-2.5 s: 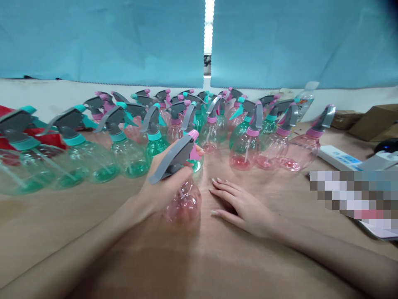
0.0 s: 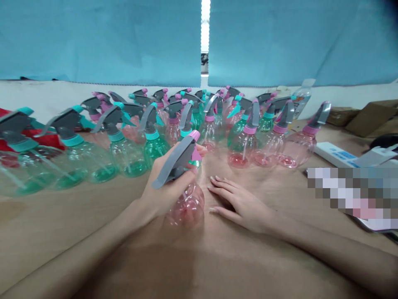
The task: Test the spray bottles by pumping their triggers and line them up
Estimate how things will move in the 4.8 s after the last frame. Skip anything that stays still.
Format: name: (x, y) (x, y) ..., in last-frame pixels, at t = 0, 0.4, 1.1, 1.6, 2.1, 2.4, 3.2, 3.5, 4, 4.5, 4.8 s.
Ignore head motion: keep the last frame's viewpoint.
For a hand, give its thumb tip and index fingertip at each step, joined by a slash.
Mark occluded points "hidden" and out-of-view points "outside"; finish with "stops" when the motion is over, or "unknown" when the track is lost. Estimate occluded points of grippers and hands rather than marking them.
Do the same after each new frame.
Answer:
pink spray bottle with grey trigger head: (183, 186) (193, 186) (235, 179) (219, 147) (216, 140) stops
pink spray bottle with grey trigger head: (245, 140) (245, 140) (245, 140) (245, 140) (245, 140) (245, 140) (250, 162) (233, 184) (189, 184) (189, 182) (188, 181)
left hand: (193, 170)/(199, 157) (203, 167)/(206, 148) (253, 160)/(242, 140) (208, 175)/(204, 161) (205, 178)/(206, 171) (208, 179)/(211, 174) (240, 172)/(233, 159) (258, 174)/(250, 149) (197, 165)/(207, 151) unknown
right hand: (213, 214)/(208, 189) (213, 215)/(207, 188) (222, 202)/(228, 180) (216, 158)/(223, 147) (215, 150)/(221, 139) (237, 149)/(238, 139) (243, 166)/(253, 156) (215, 215)/(225, 178) (215, 213)/(213, 179) (225, 207)/(219, 176) (225, 206)/(220, 177)

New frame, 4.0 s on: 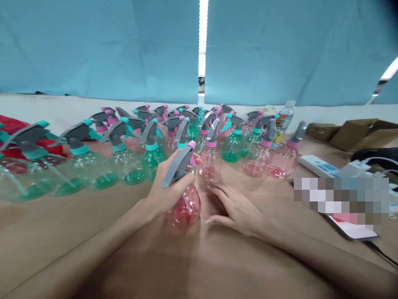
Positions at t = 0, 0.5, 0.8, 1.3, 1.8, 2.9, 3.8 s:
right hand: (208, 220)/(207, 188) (218, 215)/(214, 186) (218, 215)/(214, 186) (218, 212)/(213, 186) stops

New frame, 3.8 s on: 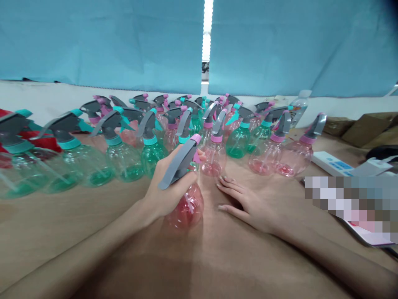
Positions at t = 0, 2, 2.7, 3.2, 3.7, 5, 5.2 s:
pink spray bottle with grey trigger head: hidden (183, 188) (184, 184) (184, 184) (185, 184) (188, 198) (189, 200)

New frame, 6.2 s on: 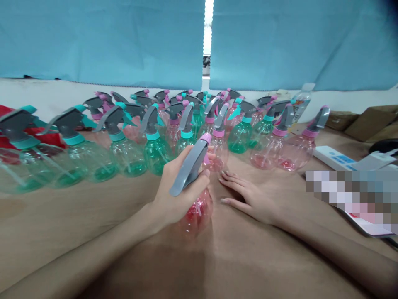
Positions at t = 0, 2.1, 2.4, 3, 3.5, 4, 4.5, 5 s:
pink spray bottle with grey trigger head: (195, 189) hidden (193, 187) (205, 189) (252, 185) (254, 151) (245, 143) (243, 141)

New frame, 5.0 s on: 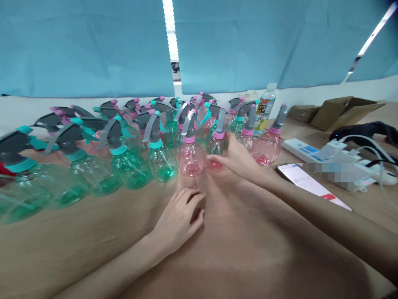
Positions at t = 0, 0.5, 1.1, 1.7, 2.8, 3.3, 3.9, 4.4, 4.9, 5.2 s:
pink spray bottle with grey trigger head: (246, 138) (246, 138) (245, 142) (244, 179) (142, 209) (137, 210) (137, 210) (140, 206) stops
left hand: (200, 211)/(207, 199) (200, 209)/(206, 199) (199, 207)/(207, 201) (208, 204)/(206, 186) (149, 190)/(158, 173) (144, 195)/(149, 187) (143, 193)/(144, 191) (147, 190)/(152, 180) (146, 193)/(152, 179) (144, 194)/(146, 187)
right hand: (210, 156)/(221, 132) (252, 146)/(257, 138) (236, 141)/(245, 136) (233, 188)/(245, 173) (188, 233)/(185, 199) (192, 231)/(188, 197) (192, 224)/(187, 198) stops

